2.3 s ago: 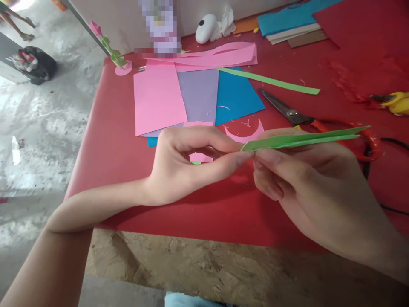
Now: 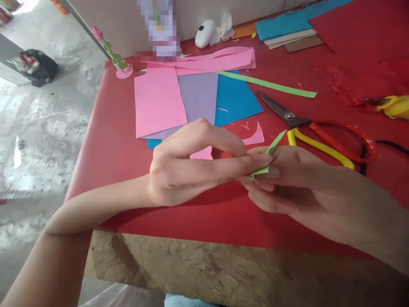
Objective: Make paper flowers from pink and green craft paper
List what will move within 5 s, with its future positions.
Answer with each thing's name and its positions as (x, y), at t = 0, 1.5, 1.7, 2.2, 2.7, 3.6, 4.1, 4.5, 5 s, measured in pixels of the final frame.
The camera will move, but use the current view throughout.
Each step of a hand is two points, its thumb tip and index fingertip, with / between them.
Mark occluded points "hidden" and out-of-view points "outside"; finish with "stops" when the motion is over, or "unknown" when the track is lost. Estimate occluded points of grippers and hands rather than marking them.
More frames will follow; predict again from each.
folded green paper strip: (268, 156) (259, 143) (259, 148) (257, 151) (256, 166) (247, 185) (246, 192) (245, 181) (245, 173)
left hand: (249, 160)/(260, 172) (241, 153)/(250, 161) (243, 152)/(246, 163) (245, 156)/(248, 166) (243, 155)/(240, 164) (244, 155)/(231, 171) (246, 158)/(229, 175) (246, 160)/(229, 176) (253, 159)/(245, 163)
right hand: (248, 167)/(277, 201) (269, 181)/(251, 151) unknown

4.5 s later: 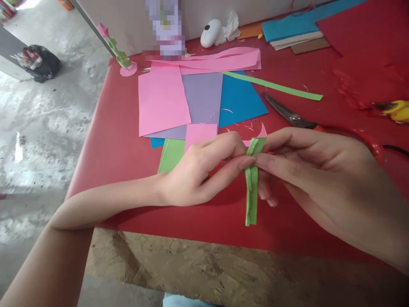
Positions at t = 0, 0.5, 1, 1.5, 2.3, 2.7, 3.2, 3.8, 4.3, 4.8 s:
folded green paper strip: (252, 182) (253, 174) (257, 170) (259, 175) (257, 188) (255, 182) (258, 189) (262, 189) (243, 187) (225, 179)
left hand: (254, 161)/(236, 177) (263, 160)/(253, 165) (260, 157)/(256, 166) (256, 160)/(251, 172) (264, 176)/(252, 191) (259, 153)/(268, 171) (264, 168)/(270, 184) (263, 179)/(262, 195) (264, 168)/(267, 179) (239, 165)/(238, 176)
right hand: (256, 158)/(255, 160) (268, 152)/(263, 155) (274, 165)/(266, 162) (267, 173)/(266, 168) (263, 176)/(273, 184) (281, 159)/(289, 166) (285, 158)/(293, 163) (280, 164)/(286, 169) (268, 163)/(282, 167) (251, 165)/(258, 170)

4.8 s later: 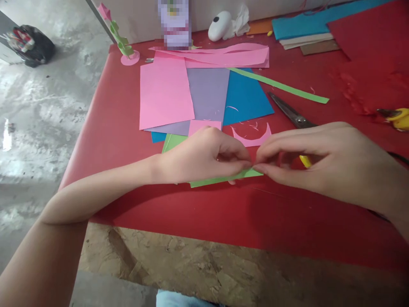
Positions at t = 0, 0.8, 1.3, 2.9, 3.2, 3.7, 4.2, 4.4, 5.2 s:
folded green paper strip: (229, 178) (235, 167) (238, 168) hidden hidden (244, 170) (238, 168) (228, 167) (227, 172)
left hand: (244, 164)/(243, 176) (230, 162)/(233, 167) (239, 163)/(234, 166) (242, 158)/(218, 168) (242, 159)/(222, 168) (241, 158)/(221, 170) (239, 164)/(226, 166) (225, 162)/(224, 167) (226, 166)/(222, 169)
right hand: (257, 165)/(264, 171) (248, 161)/(250, 166) (250, 161)/(251, 166) (249, 167)/(258, 174) (254, 170)/(254, 173) (257, 165)/(250, 165) unknown

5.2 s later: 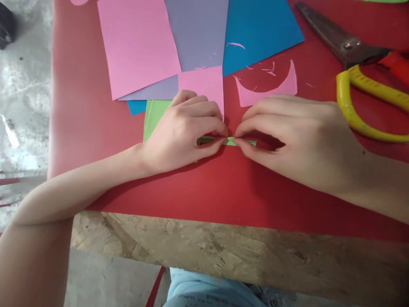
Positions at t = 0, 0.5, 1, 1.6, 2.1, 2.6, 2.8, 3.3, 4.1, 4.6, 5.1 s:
left hand: (227, 134)/(223, 139) (224, 132)/(223, 136) (225, 131)/(219, 139) (220, 140)/(213, 143) (220, 137)/(223, 141) (221, 136)/(221, 138) (223, 135)/(221, 136) (229, 128)/(215, 139) (233, 128)/(205, 148) (222, 136)/(208, 152) (204, 143)/(194, 152)
right hand: (243, 131)/(242, 138) (242, 134)/(241, 136) (241, 135)/(246, 141) (248, 144)/(249, 144) (251, 137)/(264, 144) (243, 136)/(243, 137) (244, 134)/(241, 136) (244, 135)/(247, 135) (254, 131)/(263, 153) (252, 146)/(251, 147) (250, 147)/(249, 148)

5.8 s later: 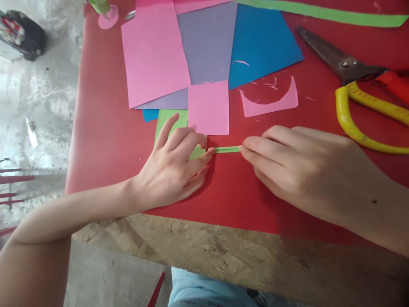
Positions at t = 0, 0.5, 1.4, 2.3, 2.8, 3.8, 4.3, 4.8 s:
folded green paper strip: (226, 150) (226, 150) (247, 148) (241, 148) (243, 148) (245, 146) stops
left hand: (206, 162)/(212, 156) (210, 153)/(212, 153) (229, 147)/(222, 154) (239, 145)/(216, 164) (234, 152)/(231, 155) (240, 143)/(221, 157) (235, 152)/(225, 158) (233, 156)/(224, 159)
right hand: (254, 154)/(246, 152) (255, 154)/(244, 151) (273, 152)/(270, 150) (261, 139)/(286, 163) (260, 138)/(282, 158) (267, 147)/(272, 143) unknown

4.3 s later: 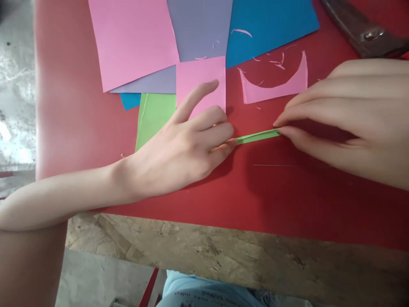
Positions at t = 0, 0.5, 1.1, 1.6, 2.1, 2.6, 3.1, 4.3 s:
folded green paper strip: (248, 138) (247, 139) (250, 138) (253, 137) (253, 137) (263, 133) (262, 133) (260, 135)
left hand: (232, 146)/(220, 152) (229, 151)/(218, 154) (225, 147)/(240, 145) (229, 144)/(246, 139) (230, 146)/(251, 137) (222, 144)/(250, 139) stops

